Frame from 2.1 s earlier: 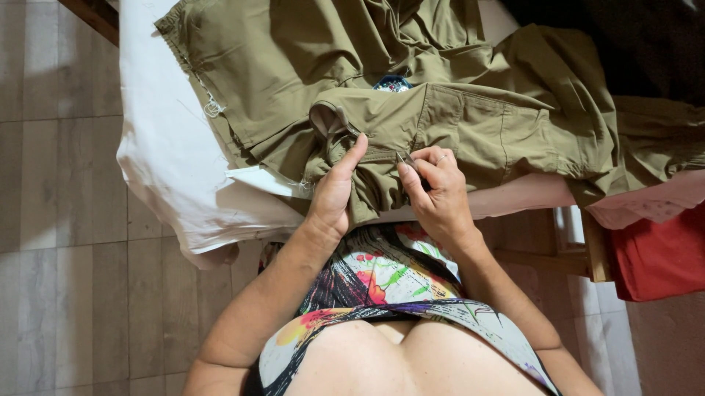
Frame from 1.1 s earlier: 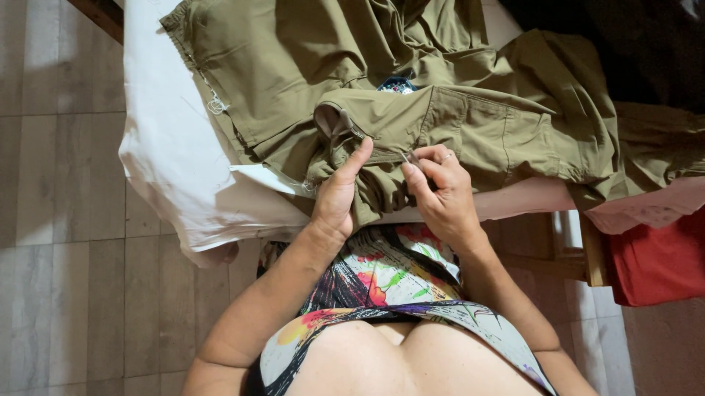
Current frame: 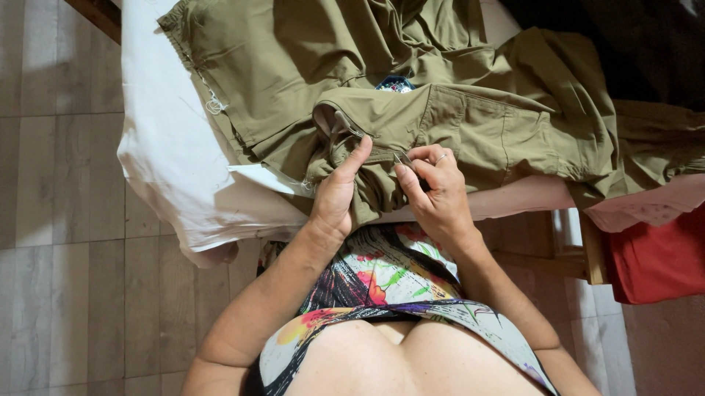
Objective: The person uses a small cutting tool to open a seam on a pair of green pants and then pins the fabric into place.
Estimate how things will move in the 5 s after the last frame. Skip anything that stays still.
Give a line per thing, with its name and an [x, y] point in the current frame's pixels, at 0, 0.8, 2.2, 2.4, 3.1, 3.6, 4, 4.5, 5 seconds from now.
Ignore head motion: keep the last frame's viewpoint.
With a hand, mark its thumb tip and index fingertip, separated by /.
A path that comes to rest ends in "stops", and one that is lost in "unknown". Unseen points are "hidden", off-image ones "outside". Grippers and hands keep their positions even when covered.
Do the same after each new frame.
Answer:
olive green cargo pants: [427, 107] [426, 106] [426, 106] [427, 106] [426, 108] [425, 99] [431, 107] [430, 109] [449, 113]
small metal thread snips: [407, 166] [411, 160] [408, 164] [408, 163] [412, 159] [419, 145] [433, 147] stops
left hand: [368, 142]/[382, 142] [371, 143]/[382, 144] [371, 143]/[383, 144] [374, 141]/[384, 143] [385, 128]/[382, 140] [383, 130]/[395, 140] [384, 138]/[393, 146] [388, 144]/[392, 156] [412, 139]/[389, 149]
right hand: [399, 166]/[413, 189] [406, 160]/[412, 188] [399, 163]/[413, 187] [399, 162]/[412, 187] [407, 159]/[407, 182] [416, 151]/[411, 157] [429, 145]/[420, 166] [425, 154]/[419, 172] [428, 152]/[423, 176]

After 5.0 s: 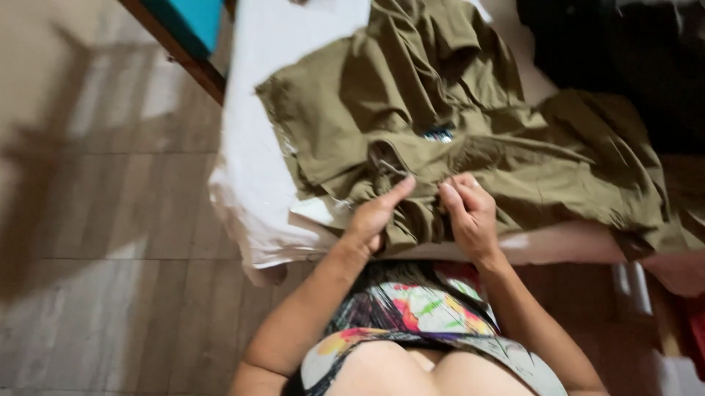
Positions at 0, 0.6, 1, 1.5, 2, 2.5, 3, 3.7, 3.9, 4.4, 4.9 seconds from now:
olive green cargo pants: [465, 152] [455, 156] stops
small metal thread snips: [451, 185] [428, 205] [421, 204] [420, 201] [421, 196] [425, 191] [435, 187] [413, 204] stops
left hand: [428, 170]/[415, 184] [401, 190]/[406, 186] [397, 189]/[404, 186] [397, 190]/[403, 185] [399, 190]/[404, 185] [411, 188]/[416, 182] [404, 194]/[402, 185] [391, 191]/[389, 186] [386, 188]/[383, 186] stops
right hand: [447, 185]/[444, 207] [419, 204]/[431, 220] [414, 204]/[427, 218] [414, 201]/[426, 215] [414, 195]/[427, 212] [418, 191]/[427, 212] [430, 187]/[435, 211] [406, 208]/[419, 222] [404, 210]/[416, 220] [401, 208]/[414, 220] [403, 204]/[416, 218]

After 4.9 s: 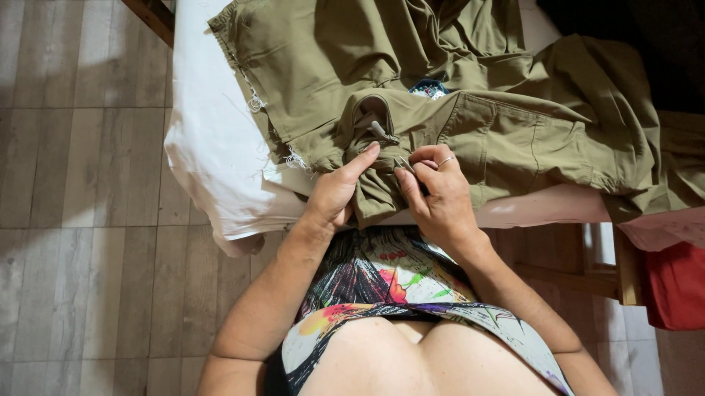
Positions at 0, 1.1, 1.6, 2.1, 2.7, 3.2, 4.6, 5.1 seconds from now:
small metal thread snips: [408, 168] [413, 177] [403, 183] [402, 180] [408, 173] [473, 141] [399, 159] [393, 168]
left hand: [381, 153]/[377, 146] [384, 182]/[381, 166] [385, 181]/[383, 165] [386, 181]/[384, 163] [391, 174]/[387, 159] [368, 180]/[352, 157] [361, 168]/[370, 164] [361, 176]/[370, 173]
right hand: [401, 171]/[414, 186] [405, 180]/[416, 198] [394, 186]/[410, 203] [395, 182]/[413, 202] [400, 174]/[410, 199] [464, 146]/[466, 162] [392, 163]/[399, 186] [385, 171]/[398, 186]

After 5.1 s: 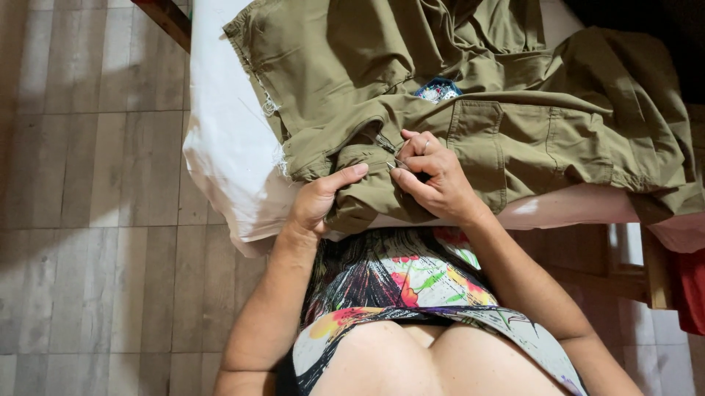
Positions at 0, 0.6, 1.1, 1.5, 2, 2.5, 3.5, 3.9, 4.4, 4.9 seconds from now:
small metal thread snips: [401, 167] [402, 167] [401, 165] [402, 167] [401, 163] [399, 168] [398, 167] [397, 159] [428, 147] [397, 177]
right hand: [392, 170]/[406, 185] [394, 169]/[406, 185] [394, 168]/[406, 186] [393, 170]/[408, 184] [394, 167]/[406, 183] [388, 173]/[404, 187] [387, 171]/[404, 184] [390, 165]/[403, 179] [419, 152]/[416, 176] [389, 180]/[403, 197]

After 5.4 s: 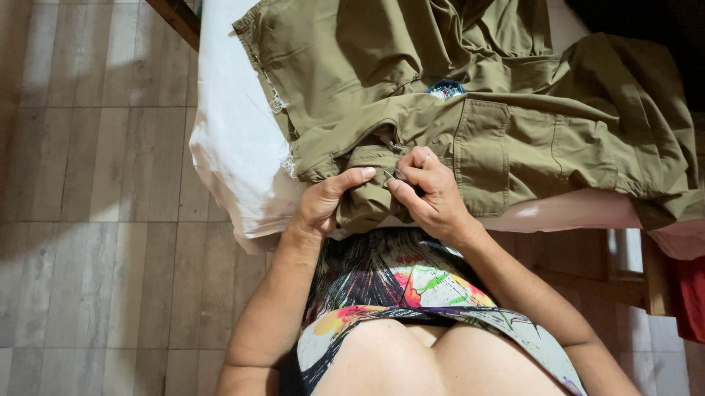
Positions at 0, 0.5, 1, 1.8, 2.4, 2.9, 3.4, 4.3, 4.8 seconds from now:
small metal thread snips: [399, 176] [399, 175] [400, 176] [398, 172] [400, 172] [396, 180] [395, 179] [396, 171] [415, 157]
right hand: [392, 180]/[409, 194] [392, 178]/[410, 194] [392, 179]/[411, 196] [393, 176]/[406, 195] [395, 175]/[405, 196] [388, 184]/[406, 198] [387, 183]/[406, 198] [394, 170]/[404, 191] [415, 162]/[418, 187]

